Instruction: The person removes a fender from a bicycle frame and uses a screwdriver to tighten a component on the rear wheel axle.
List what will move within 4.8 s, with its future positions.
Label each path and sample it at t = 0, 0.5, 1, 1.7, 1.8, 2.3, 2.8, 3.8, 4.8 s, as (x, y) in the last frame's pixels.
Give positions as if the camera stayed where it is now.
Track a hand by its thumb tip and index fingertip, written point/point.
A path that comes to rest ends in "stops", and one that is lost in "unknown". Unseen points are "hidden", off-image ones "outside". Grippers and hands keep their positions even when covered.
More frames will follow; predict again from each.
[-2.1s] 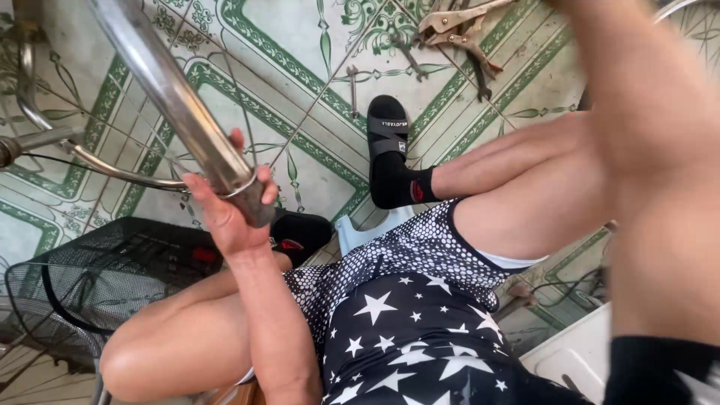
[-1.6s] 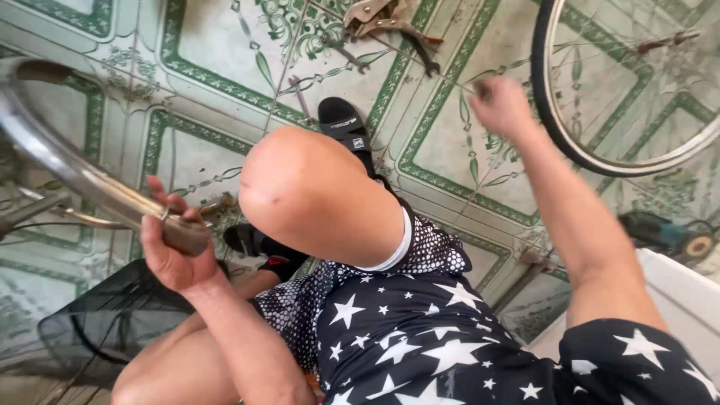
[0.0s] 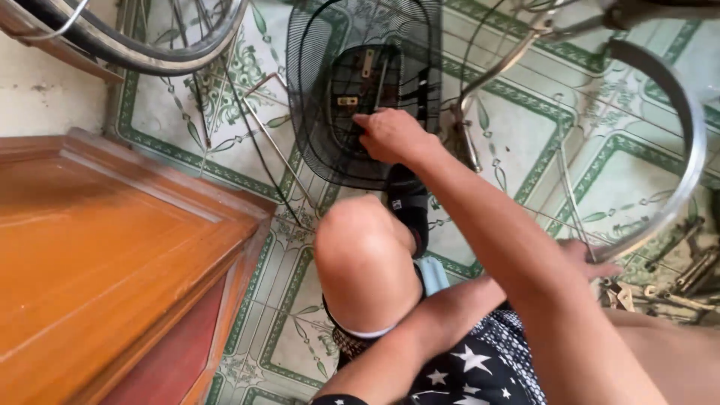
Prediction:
chrome bicycle fender with wire stay: (694, 141) (692, 122) (704, 198) (693, 260) (681, 262) (665, 274) (661, 277) (639, 281) (596, 285)
red-handled screwdriver: (379, 96) (390, 118) (476, 186) (566, 356) (568, 350) (574, 353) (556, 344) (557, 344) (536, 328)
left hand: (533, 278)/(553, 269) (518, 267)/(545, 282) (610, 261)/(615, 270) (638, 274)/(631, 282) (635, 276)/(629, 282) (636, 282)/(628, 286) (630, 297)/(607, 294) (626, 297)/(606, 293) (607, 288)/(591, 288)
right hand: (368, 143)/(363, 126) (367, 145)/(376, 137) (515, 261)/(523, 209) outside/(640, 404) outside/(647, 401) outside/(657, 399) (640, 403)/(615, 369) outside/(637, 381) (610, 397)/(621, 375)

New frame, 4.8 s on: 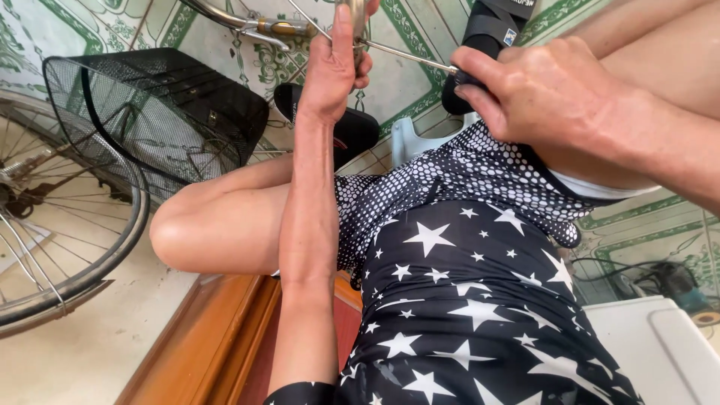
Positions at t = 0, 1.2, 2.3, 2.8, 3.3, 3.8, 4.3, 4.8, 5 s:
chrome bicycle fender with wire stay: (356, 13) outside outside outside outside outside outside outside outside
red-handled screwdriver: (458, 73) (481, 77) outside outside outside outside outside outside (511, 6)
left hand: (344, 14)/(379, 8) outside (412, 89)/(350, 20) (412, 91)/(368, 5) (414, 81)/outside (435, 61)/(410, 17) (416, 30)/(428, 34) (338, 2)/outside outside
right hand: (466, 96)/(464, 58) (492, 96)/(481, 73) outside outside outside outside outside outside (496, 38)/outside

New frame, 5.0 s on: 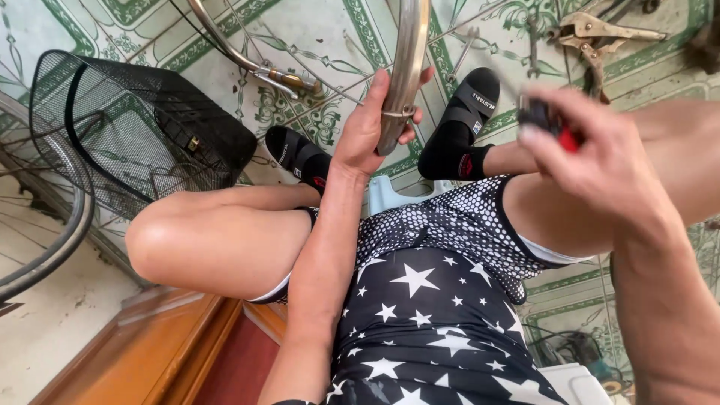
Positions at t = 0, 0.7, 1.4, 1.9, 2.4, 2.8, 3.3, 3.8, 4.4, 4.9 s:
chrome bicycle fender with wire stay: (412, 39) (417, 45) (427, 42) outside outside outside outside outside outside outside
red-handled screwdriver: (538, 115) (510, 176) (508, 171) (508, 167) (486, 154) (480, 156) (481, 158) (478, 166) (451, 165) (562, 129)
left hand: (377, 76)/(418, 65) (388, 78)/(424, 62) (404, 95)/(430, 99) (417, 84)/(433, 86) (409, 85)/(427, 75) (410, 84)/(423, 78) (412, 88)/(424, 86) (410, 93)/(416, 109) (395, 102)/(400, 115) (393, 75)/(414, 67)
right hand: (525, 135)/(530, 92) (514, 200)/(513, 158) (523, 178)/(501, 156) (520, 164)/(492, 147) (504, 160)/(476, 141) (496, 170)/(472, 148) (498, 181)/(474, 152) (495, 188)/(476, 154) (471, 197)/(451, 163) (551, 164)/(552, 111)

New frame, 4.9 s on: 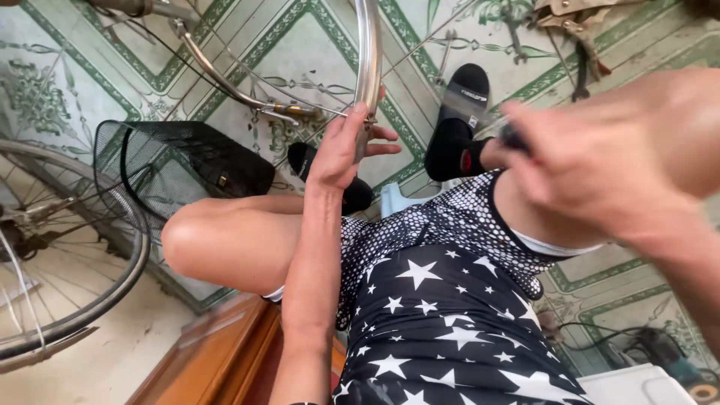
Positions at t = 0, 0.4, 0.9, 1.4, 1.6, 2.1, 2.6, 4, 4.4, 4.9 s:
chrome bicycle fender with wire stay: (369, 39) outside outside outside outside (359, 17) (369, 20) (384, 39) (388, 42) (391, 42)
red-handled screwdriver: (512, 135) outside (481, 41) stops
dark brown-handled screwdriver: hidden hidden hidden hidden outside outside (432, 133) (423, 132) (427, 135) (430, 133)
left hand: (359, 106)/(380, 95) (347, 86)/(375, 67) (350, 103)/(364, 93) (353, 102)/(368, 100) (357, 79)/(377, 73) (353, 92)/(374, 80) (354, 87)/(380, 73) (374, 93)/(397, 97) (379, 98)/(400, 103) (381, 100)/(399, 90)
right hand: (507, 168)/(497, 120) (593, 31)/(616, 3) outside unknown

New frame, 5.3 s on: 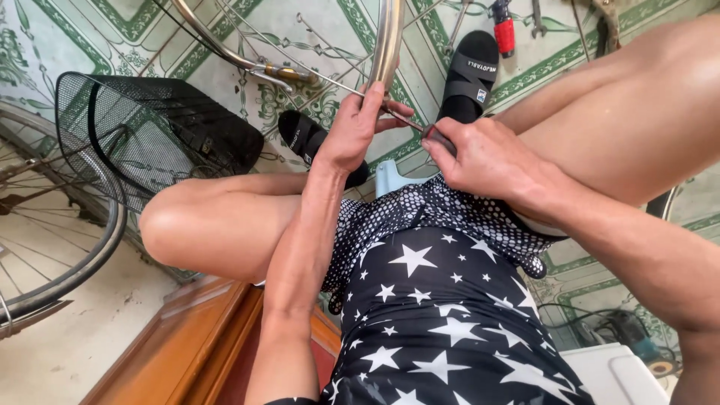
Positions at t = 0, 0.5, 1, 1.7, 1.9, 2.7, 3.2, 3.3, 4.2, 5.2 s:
chrome bicycle fender with wire stay: (389, 28) (395, 26) (370, 51) (142, 272) (99, 335) (189, 284) (178, 247) (184, 245) (184, 232) (182, 246)
dark brown-handled screwdriver: (433, 134) (440, 135) outside outside outside (360, 1) outside outside (391, 59) (368, 91)
left hand: (380, 80)/(401, 74) (386, 83)/(405, 90) (327, 186)/(347, 186) outside outside (238, 324)/(251, 320) (220, 265)/(233, 264) (223, 252)/(236, 254) (240, 206)/(239, 212) outside
right hand: (428, 144)/(435, 136) (433, 146)/(443, 135) (538, 18)/(536, 20) (347, 53)/(358, 26) (367, 26)/(373, 3) (310, 90)/(311, 55) (336, 82)/(336, 45) (337, 82)/(338, 45) (354, 87)/(369, 76) (338, 92)/(349, 82)

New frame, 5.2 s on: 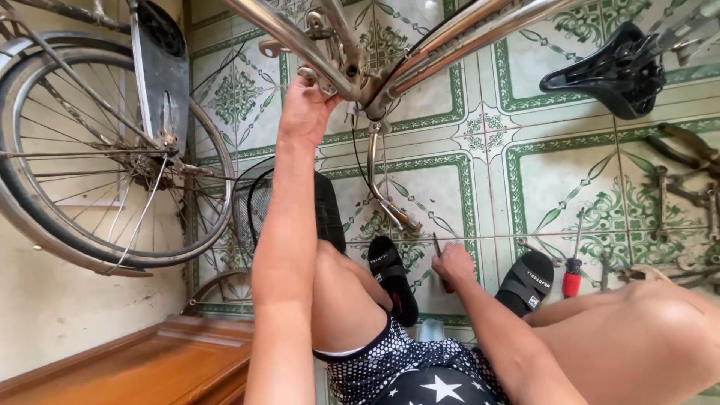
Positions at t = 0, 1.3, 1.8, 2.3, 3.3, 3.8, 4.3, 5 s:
dark brown-handled screwdriver: (442, 264) (450, 279) stops
metal brake caliper: (318, 77) (403, 60) (388, 66) (382, 70) (418, 68) hidden hidden (318, 121)
left hand: (322, 77)/(328, 65) (359, 74)/(359, 62) (359, 74)/(360, 59) (351, 77)/(356, 64) (358, 74)/(362, 75) unknown
right hand: (435, 254)/(445, 252) (390, 92)/(380, 81) (392, 91)/(391, 66) (391, 87)/(384, 70) (382, 96)/(377, 94) (389, 92)/(379, 89) (391, 96)/(382, 89) (423, 180)/(424, 169)

